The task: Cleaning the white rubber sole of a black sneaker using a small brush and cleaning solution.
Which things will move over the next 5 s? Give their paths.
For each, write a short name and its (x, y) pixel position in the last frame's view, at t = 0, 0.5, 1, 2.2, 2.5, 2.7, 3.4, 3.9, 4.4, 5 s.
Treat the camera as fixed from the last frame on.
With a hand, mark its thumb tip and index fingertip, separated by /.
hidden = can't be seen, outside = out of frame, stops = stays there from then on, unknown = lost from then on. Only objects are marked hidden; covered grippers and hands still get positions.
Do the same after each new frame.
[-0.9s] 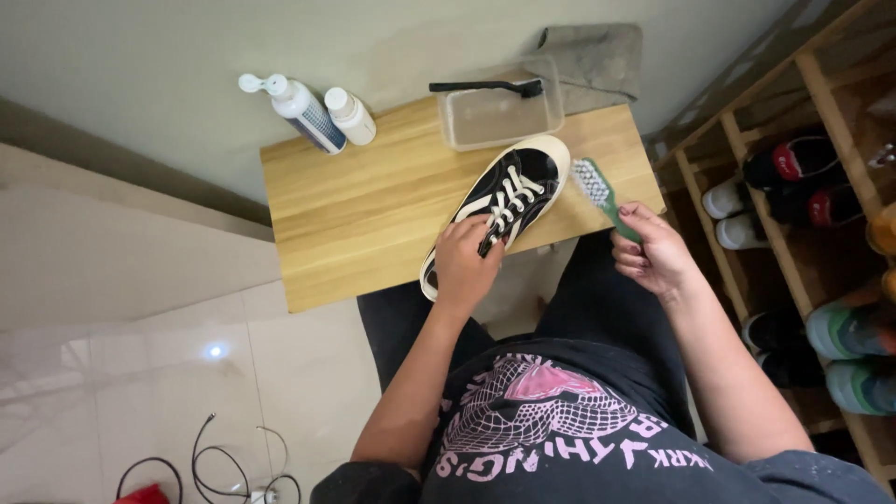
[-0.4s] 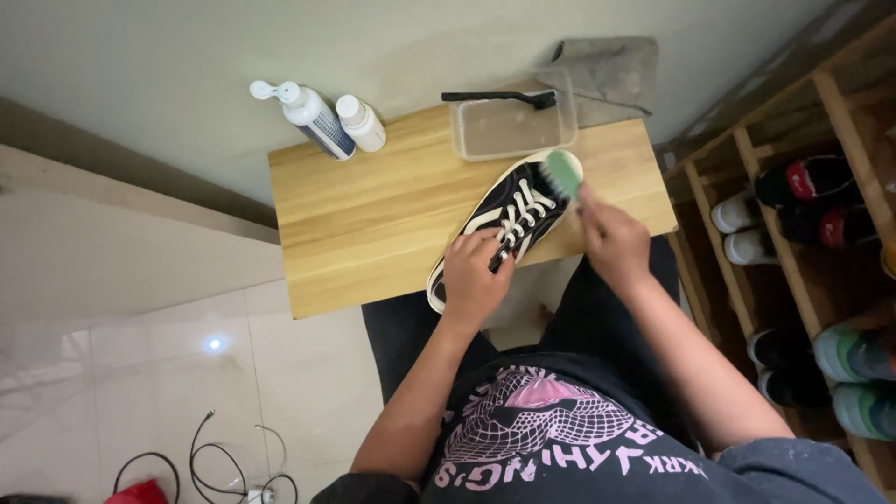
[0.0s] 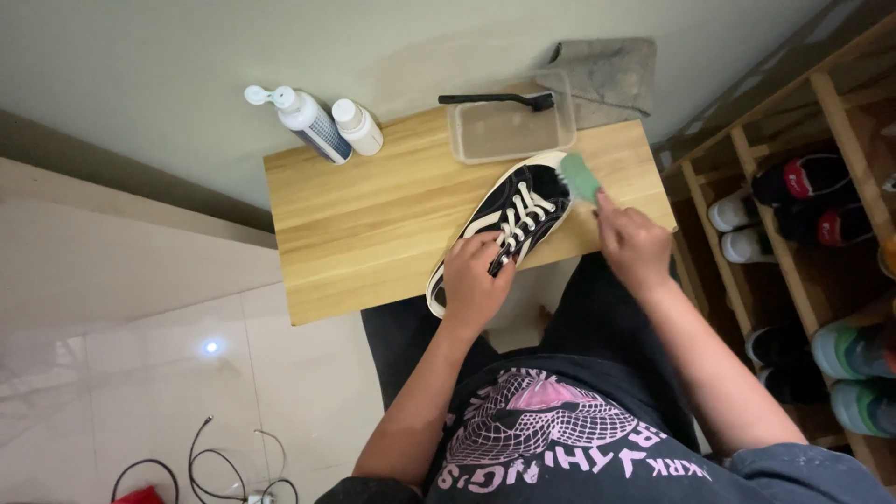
green-handled scrub brush: (589, 193) (569, 203) (595, 180) (573, 182) (559, 187) (578, 173) (575, 182) (581, 184) (630, 179) (556, 273)
right hand: (596, 212)/(596, 203) (583, 226)/(579, 215) (600, 203)/(601, 205) (587, 204)/(589, 208) (573, 204)/(577, 212) (589, 194)/(590, 193) (586, 208)/(582, 190) (589, 204)/(589, 194) (640, 197)/(639, 180) (572, 287)/(566, 279)

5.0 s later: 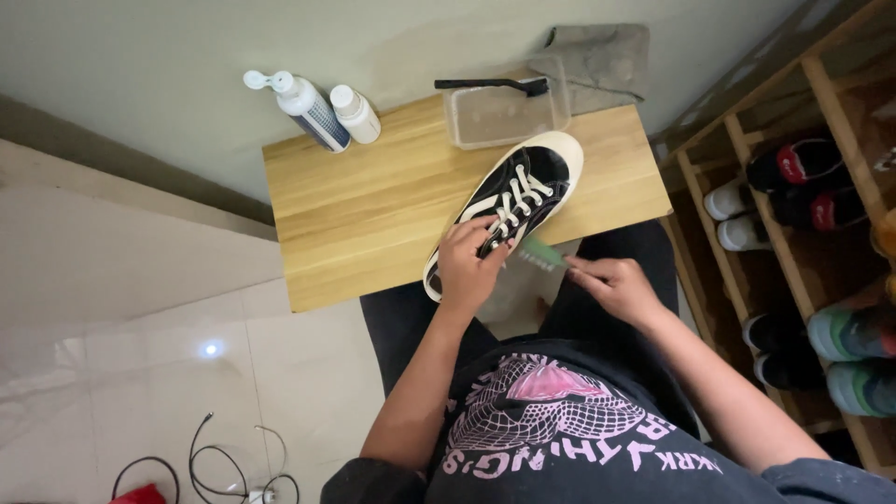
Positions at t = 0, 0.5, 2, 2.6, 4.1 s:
green-handled scrub brush: (556, 260) (631, 188) (574, 180) (589, 170) (597, 171)
black sneaker with white sole and laces: (505, 207) (501, 216) (503, 218) (501, 219) (509, 229)
left hand: (509, 239)/(498, 251) (507, 247)/(494, 251) (509, 247)/(494, 254) (509, 249)/(502, 255) (522, 269)/(521, 276)
right hand: (572, 273)/(566, 266) (647, 208)/(645, 192) (587, 201)/(583, 191) (601, 190)/(598, 182) (603, 197)/(601, 183)

